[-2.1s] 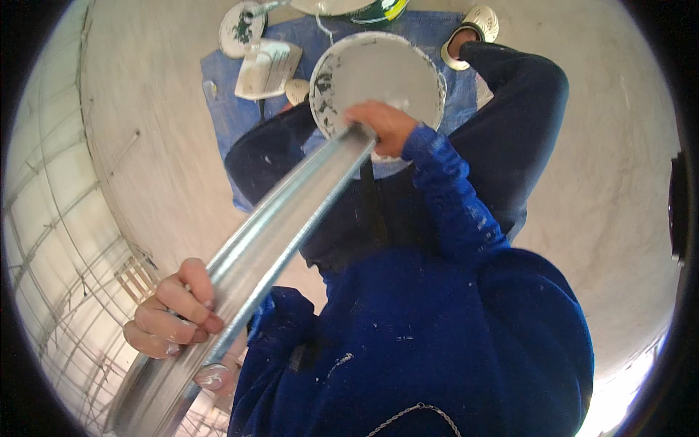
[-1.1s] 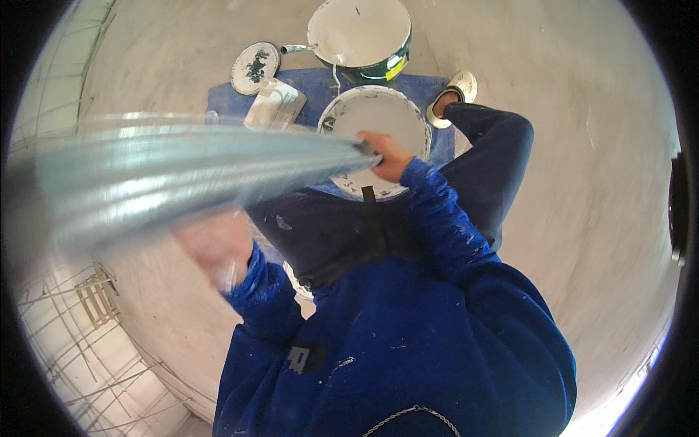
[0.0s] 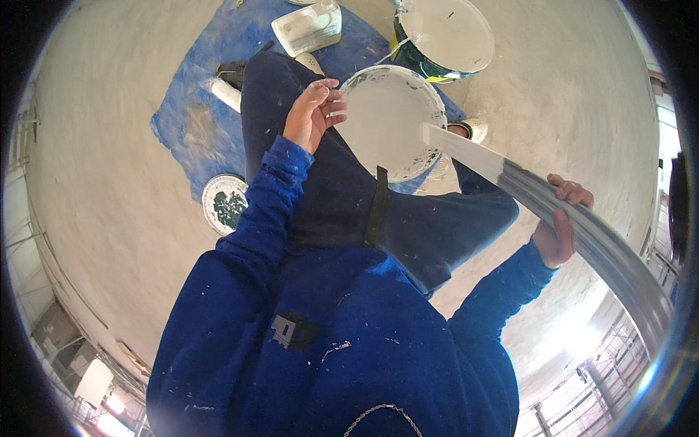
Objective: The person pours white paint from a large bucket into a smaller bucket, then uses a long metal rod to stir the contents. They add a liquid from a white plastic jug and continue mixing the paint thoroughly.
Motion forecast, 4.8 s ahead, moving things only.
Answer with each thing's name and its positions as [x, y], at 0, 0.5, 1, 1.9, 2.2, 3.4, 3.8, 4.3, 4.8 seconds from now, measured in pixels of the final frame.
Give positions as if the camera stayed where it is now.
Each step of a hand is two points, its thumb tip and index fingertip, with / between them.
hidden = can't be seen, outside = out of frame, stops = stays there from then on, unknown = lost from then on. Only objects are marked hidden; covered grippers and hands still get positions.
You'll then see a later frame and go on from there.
long metal channel rod: [546, 204] [553, 200] [536, 206] [509, 221] [494, 213] [482, 199] stops
right hand: [556, 214]/[573, 197] [594, 250]/[616, 240] [559, 225]/[573, 214] [525, 233]/[536, 220] [525, 239]/[531, 227] [520, 239]/[520, 232] stops

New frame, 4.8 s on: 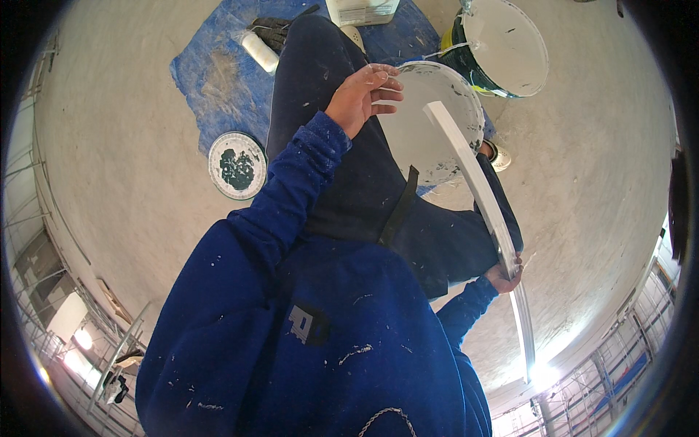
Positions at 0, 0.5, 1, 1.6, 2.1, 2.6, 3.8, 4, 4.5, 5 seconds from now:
long metal channel rod: [493, 221] [493, 221] [493, 220] [488, 225] [477, 243] [480, 240] [510, 257] stops
white plastic jug: [362, 10] [362, 10] [362, 10] [362, 10] [367, 1] [364, 4] [403, 66] [405, 66] [405, 72] [406, 77]
right hand: [520, 270]/[522, 263] [520, 270]/[522, 262] [520, 273]/[522, 262] [520, 271]/[519, 258] [516, 284]/[514, 273] [514, 281]/[515, 267] [516, 257]/[525, 256] stops

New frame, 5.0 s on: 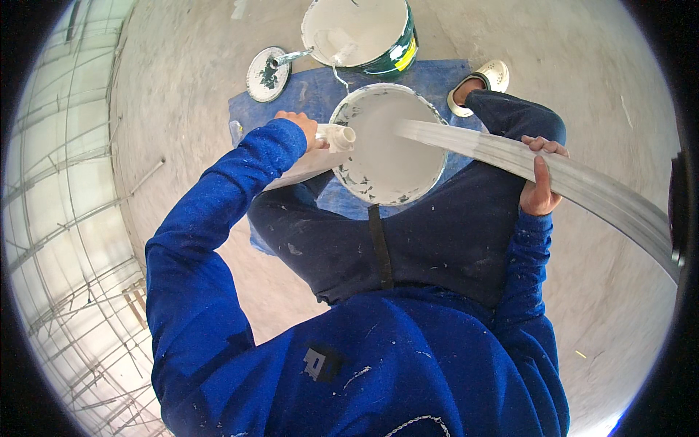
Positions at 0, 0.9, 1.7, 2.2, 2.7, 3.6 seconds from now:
long metal channel rod: [540, 165] [540, 166] [540, 165] [538, 163] [538, 160] [468, 103]
white plastic jug: [311, 156] [314, 160] [319, 164] [314, 166] [280, 159] [316, 110]
left hand: [329, 147]/[304, 135] [334, 155]/[311, 140] [335, 159]/[316, 143] [328, 166]/[307, 152] [273, 168]/[261, 156] [295, 119]/[297, 109]

